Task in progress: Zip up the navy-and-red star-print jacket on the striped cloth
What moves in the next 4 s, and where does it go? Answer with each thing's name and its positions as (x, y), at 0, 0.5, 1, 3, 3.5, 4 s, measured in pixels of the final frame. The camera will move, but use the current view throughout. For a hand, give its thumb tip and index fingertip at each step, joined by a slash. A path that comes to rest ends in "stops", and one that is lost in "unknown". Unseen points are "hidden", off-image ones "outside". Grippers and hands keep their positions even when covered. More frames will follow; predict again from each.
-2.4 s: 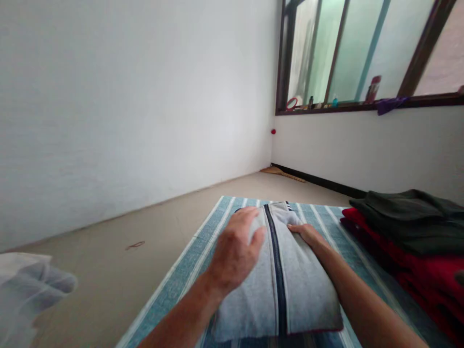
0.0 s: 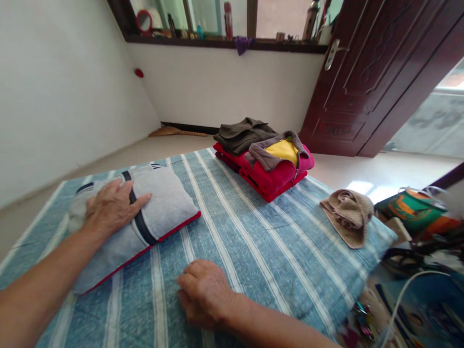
navy-and-red star-print jacket with grey back: (135, 218) (132, 216) (132, 216) (154, 280) (152, 287) (150, 281)
left hand: (146, 191)/(133, 185) (152, 236)/(155, 209) (150, 238)/(156, 211) unknown
right hand: (180, 298)/(185, 296) (185, 292)/(189, 295) (185, 295)/(187, 299) (99, 263)/(128, 244) (151, 258)/(156, 238) (188, 199)/(186, 192)

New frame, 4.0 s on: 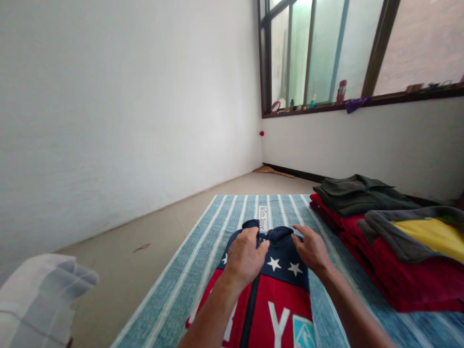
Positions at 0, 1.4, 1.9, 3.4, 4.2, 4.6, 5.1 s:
navy-and-red star-print jacket with grey back: (255, 295) (257, 278) stops
left hand: (265, 243)/(261, 234) (264, 243)/(271, 244) (260, 243)/(270, 244) (258, 248)/(266, 240) (260, 248)/(268, 242) stops
right hand: (293, 235)/(290, 227) (291, 237)/(283, 231) (291, 240)/(284, 233) (275, 250)/(271, 244) (276, 250)/(270, 247) (275, 250)/(274, 248) (275, 248)/(270, 242)

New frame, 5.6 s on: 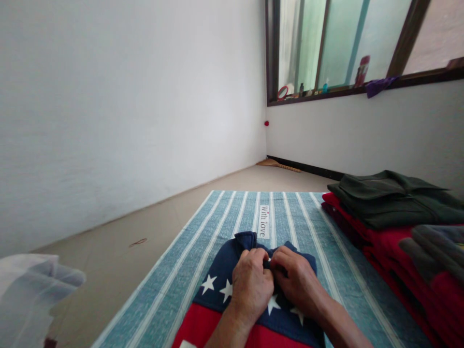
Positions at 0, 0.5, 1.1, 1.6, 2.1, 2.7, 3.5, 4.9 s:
navy-and-red star-print jacket with grey back: (252, 315) (251, 317) (250, 314) (250, 309) (253, 308) (250, 316) (244, 339) outside
left hand: (259, 272)/(268, 265) (260, 272)/(269, 263) (249, 272)/(248, 257) (231, 250)/(238, 246) (229, 258)/(232, 243) (237, 262)/(244, 247) (251, 281)/(253, 263) (252, 281)/(253, 262)
right hand: (278, 269)/(275, 276) (272, 251)/(271, 255) (257, 247)/(253, 244) (248, 258)/(239, 253) (244, 263)/(236, 266) (245, 260)/(239, 271) (271, 296)/(268, 276) (274, 295)/(267, 282)

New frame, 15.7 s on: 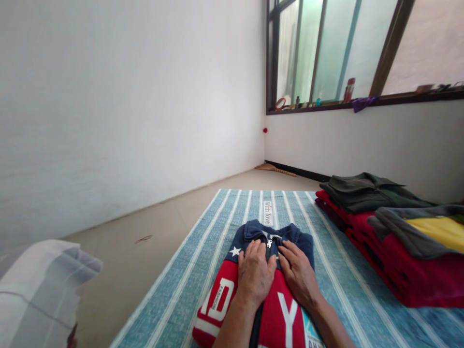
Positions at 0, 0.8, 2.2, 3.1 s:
left hand: (269, 256)/(266, 244) (269, 256)/(264, 244) (280, 277)/(272, 255) (279, 280)/(273, 257)

